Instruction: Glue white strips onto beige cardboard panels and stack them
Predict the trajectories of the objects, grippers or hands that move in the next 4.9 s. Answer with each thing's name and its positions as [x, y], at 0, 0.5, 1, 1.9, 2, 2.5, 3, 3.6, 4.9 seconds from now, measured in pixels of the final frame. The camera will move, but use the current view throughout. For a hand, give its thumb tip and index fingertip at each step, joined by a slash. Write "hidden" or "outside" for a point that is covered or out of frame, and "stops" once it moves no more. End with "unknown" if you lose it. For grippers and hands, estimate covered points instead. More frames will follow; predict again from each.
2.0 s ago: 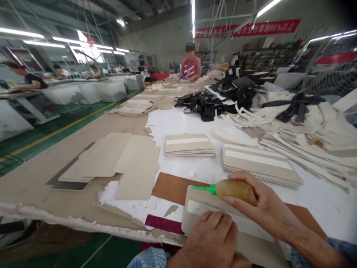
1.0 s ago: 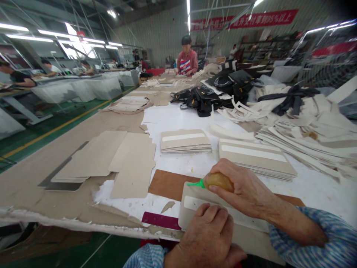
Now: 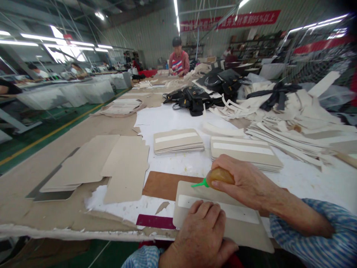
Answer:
amber glue bottle with green nozzle: [218, 177] [229, 178] [216, 176] [237, 177] [235, 177] [245, 178] [247, 179] [261, 181] [273, 185]
left hand: [241, 248]/[226, 218] [239, 245]/[226, 217] [239, 246]/[225, 216] [238, 246]/[226, 216] [238, 245]/[226, 215] [238, 245]/[227, 215] [236, 244]/[226, 214] [237, 245]/[226, 214] [235, 243]/[225, 213]
right hand: [214, 180]/[216, 177] [225, 179]/[225, 176] [212, 178]/[210, 172] [232, 180]/[231, 175] [232, 179]/[230, 176] [240, 181]/[240, 178] [241, 181]/[242, 178] [254, 183]/[256, 181] [266, 186]/[267, 183]

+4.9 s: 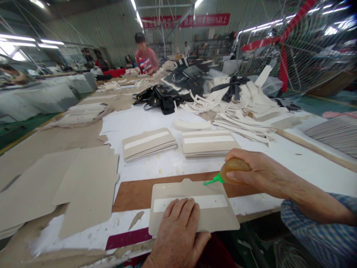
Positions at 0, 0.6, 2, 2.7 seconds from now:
amber glue bottle with green nozzle: [233, 170] [225, 171] [244, 172] [255, 175]
right hand: [227, 173]/[229, 170] [219, 174]/[220, 171] [235, 172]/[239, 171] [247, 173]/[251, 173]

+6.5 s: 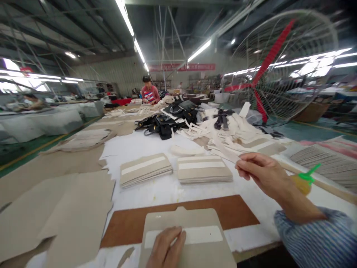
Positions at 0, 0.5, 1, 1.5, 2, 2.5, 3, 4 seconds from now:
narrow white strip: [224, 150] outside [182, 263] [187, 223] [186, 221] [186, 223] [188, 222] [180, 220]
right hand: [236, 163]/[238, 163] [224, 255]/outside [216, 245]/[217, 259] [216, 214]/[218, 222] [214, 214]/[216, 214] [216, 220]/[219, 220] [215, 219]/[219, 219] [212, 214]/[216, 222]

